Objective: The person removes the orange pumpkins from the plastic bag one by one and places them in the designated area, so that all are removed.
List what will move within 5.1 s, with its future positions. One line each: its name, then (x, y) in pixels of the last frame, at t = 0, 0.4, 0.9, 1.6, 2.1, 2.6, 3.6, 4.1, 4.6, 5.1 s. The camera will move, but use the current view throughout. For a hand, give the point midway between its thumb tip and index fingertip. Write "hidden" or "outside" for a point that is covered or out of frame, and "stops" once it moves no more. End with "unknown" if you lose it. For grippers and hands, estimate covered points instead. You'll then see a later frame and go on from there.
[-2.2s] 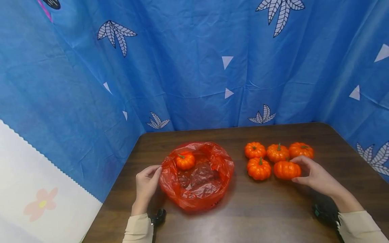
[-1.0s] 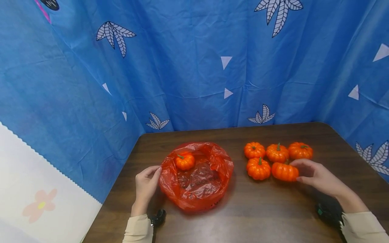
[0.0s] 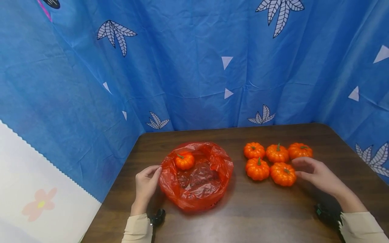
right hand: (296, 169) (282, 158) (238, 154) (199, 158) (192, 159) (190, 160) (188, 162) (188, 163) (190, 165) (193, 160)

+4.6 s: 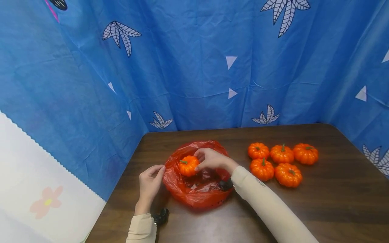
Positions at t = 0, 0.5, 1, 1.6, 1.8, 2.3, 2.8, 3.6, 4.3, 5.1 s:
small orange pumpkin: (189, 166) (191, 162) (202, 160) (224, 159) (233, 160) (251, 161) (266, 161) (299, 165) (315, 170) (321, 175)
right hand: (194, 165) (197, 160) (209, 158) (231, 159) (241, 160) (261, 160) (277, 161) (310, 163) (328, 170) (334, 175)

